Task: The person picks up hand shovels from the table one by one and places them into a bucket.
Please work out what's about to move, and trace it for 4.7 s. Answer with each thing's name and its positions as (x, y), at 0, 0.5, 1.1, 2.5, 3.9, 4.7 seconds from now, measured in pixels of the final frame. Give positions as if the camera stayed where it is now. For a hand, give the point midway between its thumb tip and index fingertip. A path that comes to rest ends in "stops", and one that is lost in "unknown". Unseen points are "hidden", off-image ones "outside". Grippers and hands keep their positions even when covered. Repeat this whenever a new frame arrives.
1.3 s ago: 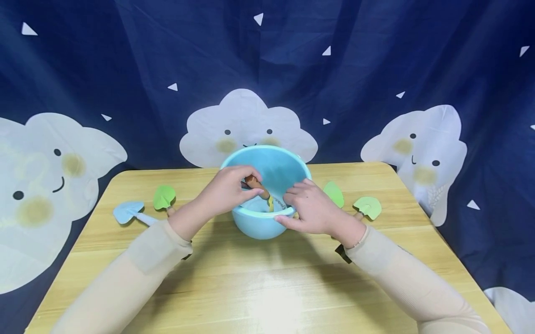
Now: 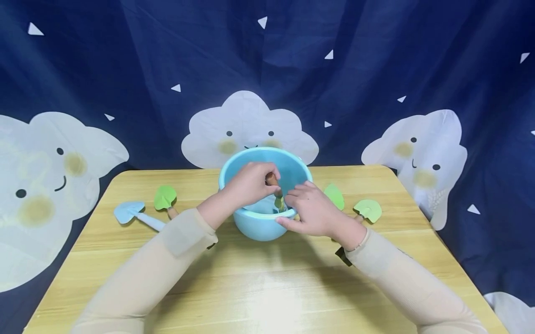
yellow shovel with wooden handle: (277, 193) (279, 195) (276, 197) (267, 199) (263, 205) (262, 205)
left hand: (278, 185) (279, 186) (275, 191) (263, 198) (257, 203) (257, 204)

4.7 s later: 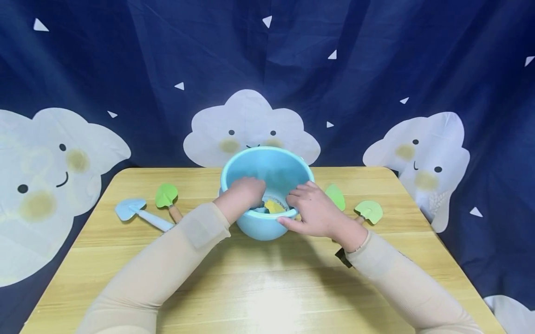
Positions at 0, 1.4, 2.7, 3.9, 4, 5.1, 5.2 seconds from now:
left hand: (258, 203) (269, 185) (232, 162) (177, 197) (175, 202) (179, 222) (181, 223)

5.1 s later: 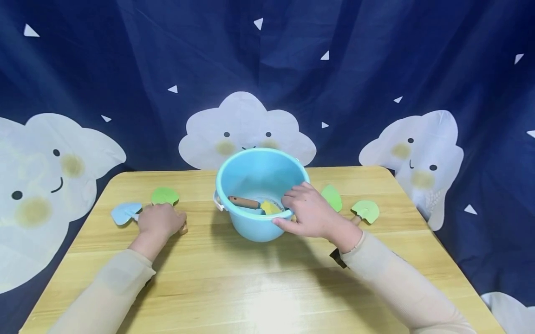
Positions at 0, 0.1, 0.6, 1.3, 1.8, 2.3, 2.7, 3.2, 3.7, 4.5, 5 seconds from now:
green shovel with wooden handle: (172, 208) (173, 208) (182, 208) (188, 207) (189, 207) (191, 207) (192, 207) (191, 207) (190, 205) (191, 198) (191, 197)
left hand: (175, 225) (177, 226) (182, 225) (185, 222) (183, 221) (184, 219) (185, 217) (189, 210) (186, 209) (185, 199) (180, 194)

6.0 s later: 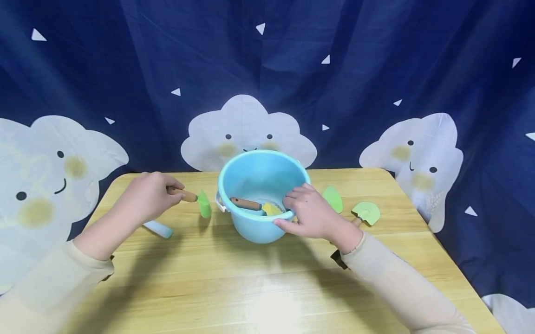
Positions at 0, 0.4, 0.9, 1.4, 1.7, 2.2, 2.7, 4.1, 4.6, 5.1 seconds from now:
green shovel with wooden handle: (190, 197) (189, 191) (180, 176) (180, 168) (181, 167) (184, 162) (192, 160) (216, 170) (227, 180) (236, 186)
left hand: (179, 193) (176, 187) (166, 174) (165, 167) (166, 164) (166, 161) (172, 160) (200, 169) (213, 180) (222, 187)

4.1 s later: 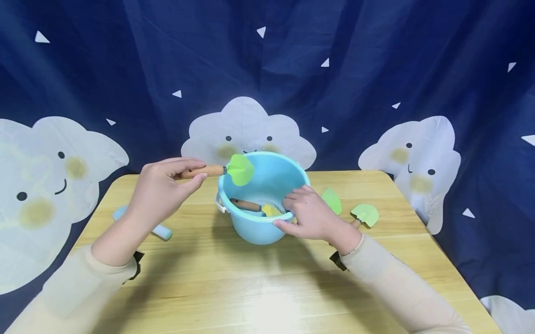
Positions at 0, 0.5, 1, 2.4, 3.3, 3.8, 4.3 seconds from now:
green shovel with wooden handle: (217, 171) (227, 181) (236, 187) (248, 194) (252, 196) (254, 196) (258, 198)
left hand: (201, 171) (214, 181) (223, 188) (238, 193) (243, 194) (246, 194) (252, 197)

